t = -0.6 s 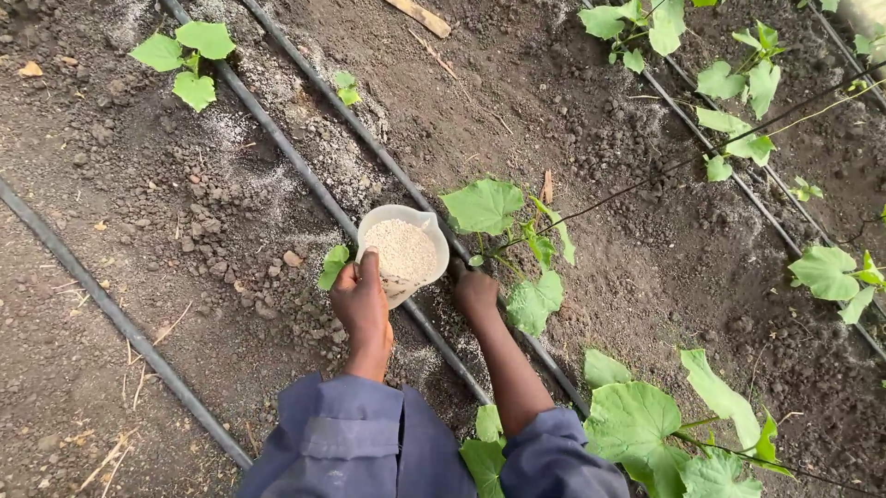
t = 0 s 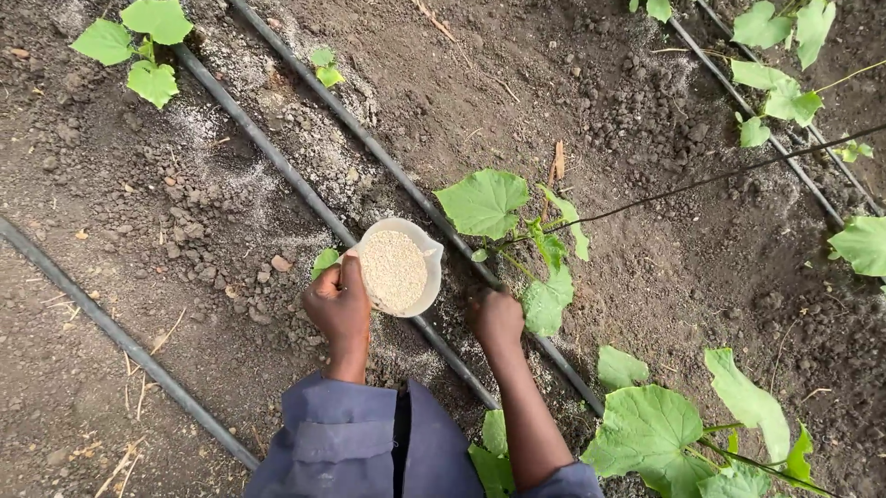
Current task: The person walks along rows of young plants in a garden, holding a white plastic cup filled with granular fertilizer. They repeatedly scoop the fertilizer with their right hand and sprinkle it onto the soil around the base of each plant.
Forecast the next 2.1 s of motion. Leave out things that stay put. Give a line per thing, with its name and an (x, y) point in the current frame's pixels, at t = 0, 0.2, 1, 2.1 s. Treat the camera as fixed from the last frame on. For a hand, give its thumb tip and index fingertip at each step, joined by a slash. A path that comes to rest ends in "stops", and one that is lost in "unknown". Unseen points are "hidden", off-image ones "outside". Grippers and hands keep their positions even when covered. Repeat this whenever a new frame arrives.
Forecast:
white plastic cup of granular fertilizer: (395, 268) (400, 273) (421, 276) (384, 257)
left hand: (351, 257)/(363, 294) (360, 257)/(368, 295) (378, 270)/(394, 299) (337, 268)/(353, 289)
right hand: (474, 306)/(478, 304) (477, 314)/(476, 296) (454, 274)/(455, 261) (466, 297)/(454, 282)

